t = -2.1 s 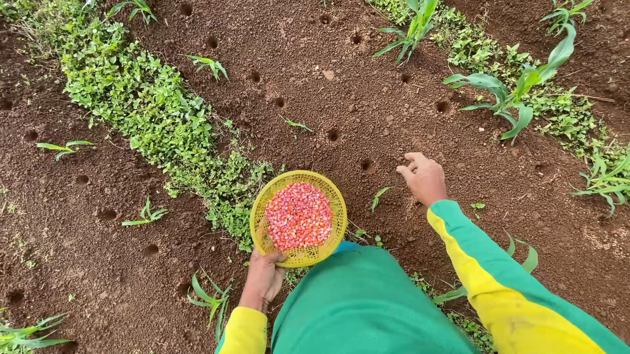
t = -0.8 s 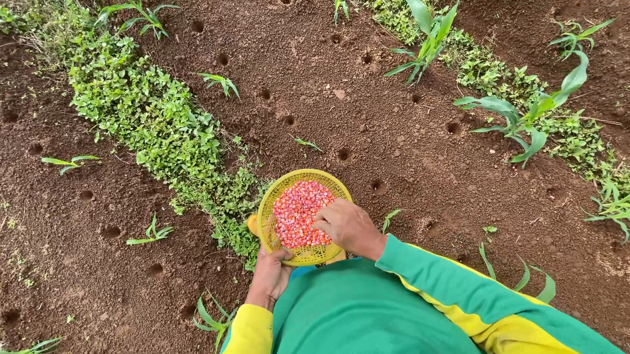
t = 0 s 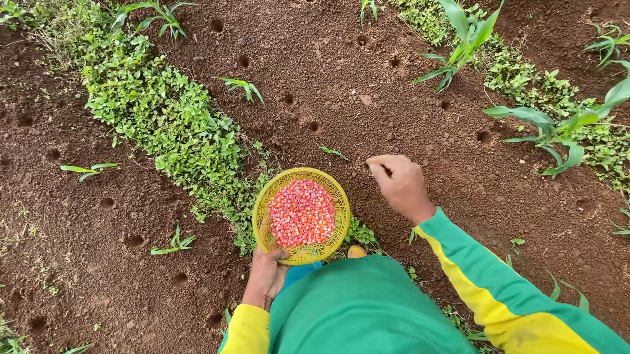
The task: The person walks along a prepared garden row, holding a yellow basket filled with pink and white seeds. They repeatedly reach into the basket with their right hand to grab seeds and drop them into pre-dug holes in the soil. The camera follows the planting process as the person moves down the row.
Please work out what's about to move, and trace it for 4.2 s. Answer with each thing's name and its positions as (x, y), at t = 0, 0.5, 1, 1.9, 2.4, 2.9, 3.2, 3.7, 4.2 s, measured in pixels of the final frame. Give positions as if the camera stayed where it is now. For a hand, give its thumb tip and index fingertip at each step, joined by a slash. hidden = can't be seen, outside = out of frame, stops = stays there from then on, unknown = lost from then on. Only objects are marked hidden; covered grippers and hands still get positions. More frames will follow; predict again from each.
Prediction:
yellow plastic basket of pink seeds: (301, 216) (266, 198) (233, 186) (208, 162) (203, 150) (204, 172) (207, 176) (204, 180) (197, 178)
left hand: (288, 254)/(274, 226) (248, 235)/(238, 210) (217, 225)/(208, 199) (188, 197)/(175, 170) (183, 183)/(174, 156) (186, 208)/(172, 180) (191, 213)/(180, 186) (187, 218)/(178, 190) (182, 217)/(170, 190)
right hand: (373, 165)/(368, 161) (277, 201)/(277, 211) (235, 181)/(238, 182) (261, 98)/(259, 96) (217, 146)/(217, 154) (211, 182)/(210, 191) (222, 193)/(218, 199) (206, 198)/(214, 203) (198, 198)/(206, 204)

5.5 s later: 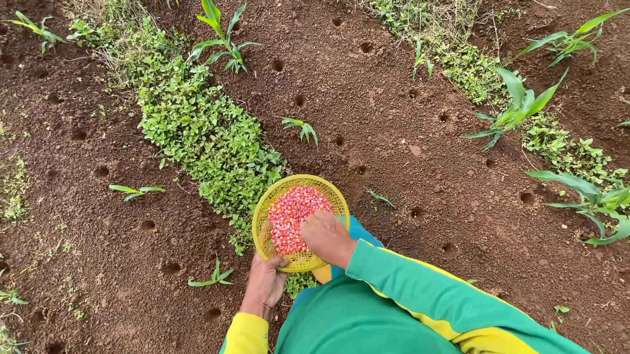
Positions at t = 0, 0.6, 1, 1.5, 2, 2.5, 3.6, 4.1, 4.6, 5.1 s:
yellow plastic basket of pink seeds: (301, 223) (274, 168) (250, 138) (257, 122) (253, 111) (225, 83) (186, 27) (181, 31) (163, 32) (142, 14)
left hand: (286, 261)/(269, 232) (258, 200)/(239, 173) (234, 169)/(219, 146) (240, 151)/(229, 132) (236, 135)/(225, 114) (207, 106)/(200, 92) (159, 43)/(164, 35) (153, 46)/(155, 33) (135, 48)/(138, 38) (117, 34)/(118, 24)
right hand: (312, 230)/(312, 238) (348, 128)/(345, 128) (362, 81)/(362, 77) (265, 116)/(267, 123) (259, 94)/(261, 101) (286, 30)/(294, 27) (181, 29)/(186, 33) outside outside (147, 6)/(147, 13)

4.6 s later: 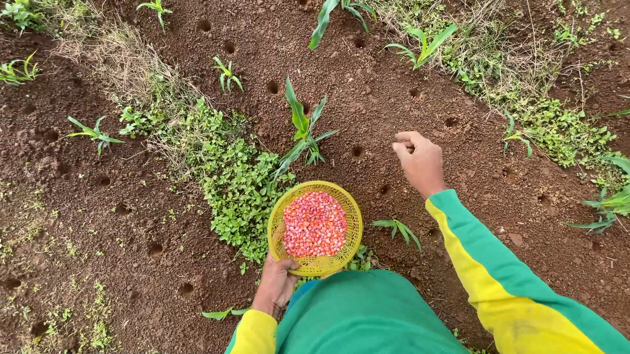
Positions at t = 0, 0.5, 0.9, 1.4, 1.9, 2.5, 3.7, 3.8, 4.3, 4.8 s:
yellow plastic basket of pink seeds: (315, 228) (292, 214) (267, 186) (226, 124) (206, 94) (201, 77) (145, 45) (137, 40) (108, 12) (78, 5)
left hand: (298, 265)/(283, 234) (278, 254)/(264, 225) (253, 224)/(240, 196) (208, 156)/(200, 135) (187, 124)/(180, 104) (181, 104)/(174, 85) (121, 70)/(119, 54) (113, 64)/(113, 51) (80, 35)/(86, 22) (49, 27)/(55, 15)
right hand: (397, 145)/(395, 139) (300, 208)/(302, 217) (279, 181)/(278, 191) (225, 114)/(229, 120) (279, 28)/(279, 31) (196, 48)/(197, 48) outside outside (126, 10)/(125, 18) outside

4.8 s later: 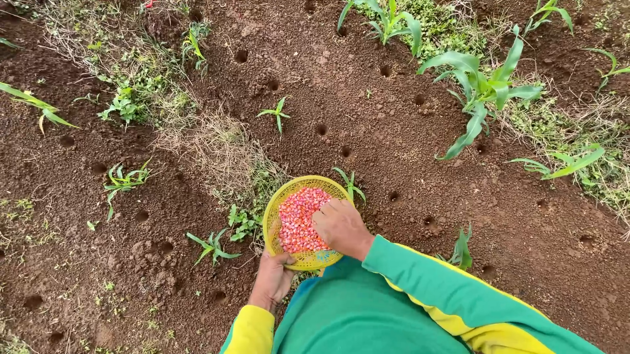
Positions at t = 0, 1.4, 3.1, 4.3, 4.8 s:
yellow plastic basket of pink seeds: (310, 223) (290, 160) (247, 117) (232, 97) (225, 110)
left hand: (293, 261)/(282, 230) (276, 194)/(257, 167) (230, 145)/(220, 124) (211, 123)/(204, 99) (200, 137)/(196, 112)
right hand: (314, 220)/(324, 227) (301, 148)/(302, 156) (326, 78)/(326, 82) outside (237, 116)/(235, 124)

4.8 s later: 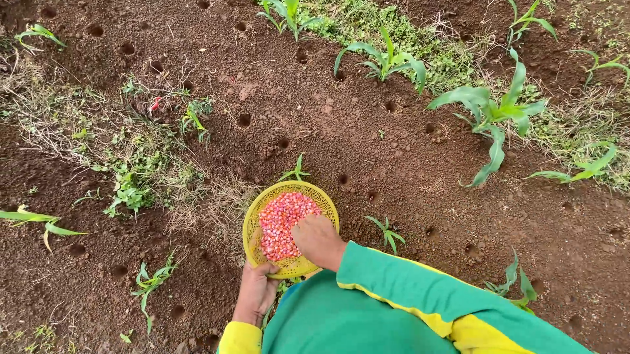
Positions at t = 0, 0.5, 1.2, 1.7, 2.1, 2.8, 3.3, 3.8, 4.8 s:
yellow plastic basket of pink seeds: (290, 229) (269, 243) (236, 226) (209, 197) (184, 181) (156, 154) (152, 139) (141, 121) (105, 132)
left hand: (278, 270)/(259, 236) (257, 285)/(245, 259) (227, 266)/(215, 240) (196, 234)/(186, 213) (173, 218)/(161, 198) (143, 188)/(134, 170) (136, 174)/(128, 155) (119, 152)/(116, 133) (83, 160)/(80, 145)
right hand: (304, 231)/(305, 242) (291, 238)/(291, 250) (242, 220)/(245, 224) (225, 188)/(220, 197) (239, 128)/(240, 133) (164, 139)/(168, 143) (155, 143)/(162, 143) (141, 118)/(144, 124) (181, 44)/(191, 45)

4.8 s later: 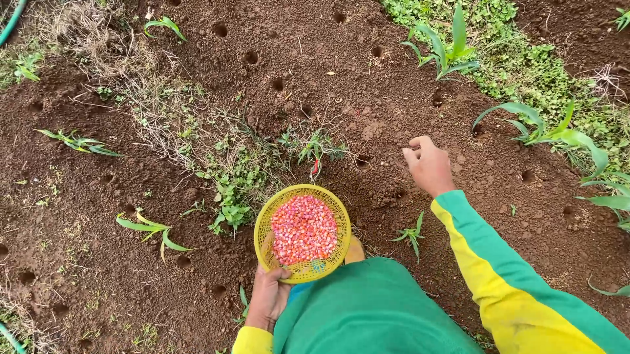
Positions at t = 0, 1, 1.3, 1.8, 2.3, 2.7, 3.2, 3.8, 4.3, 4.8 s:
yellow plastic basket of pink seeds: (302, 233) (228, 192) (220, 184) (179, 137) (180, 104) (178, 90) (177, 83) (143, 64) (136, 62) (132, 55)
left hand: (289, 274)/(273, 240) (211, 236)/(202, 205) (202, 222)/(193, 191) (162, 174)/(150, 147) (160, 137)/(153, 114) (157, 119)/(153, 100) (156, 114)/(153, 96) (122, 93)/(120, 75) (116, 91)/(116, 77) (111, 84)/(111, 68)
right hand: (405, 150)/(410, 147) (218, 193)/(229, 200) (198, 180)/(211, 182) (272, 71)/(280, 75) (181, 65)/(184, 68) (179, 82)/(184, 89) (166, 68)/(170, 76) outside/(210, 5) (140, 18)/(140, 17) (134, 47)/(134, 54)

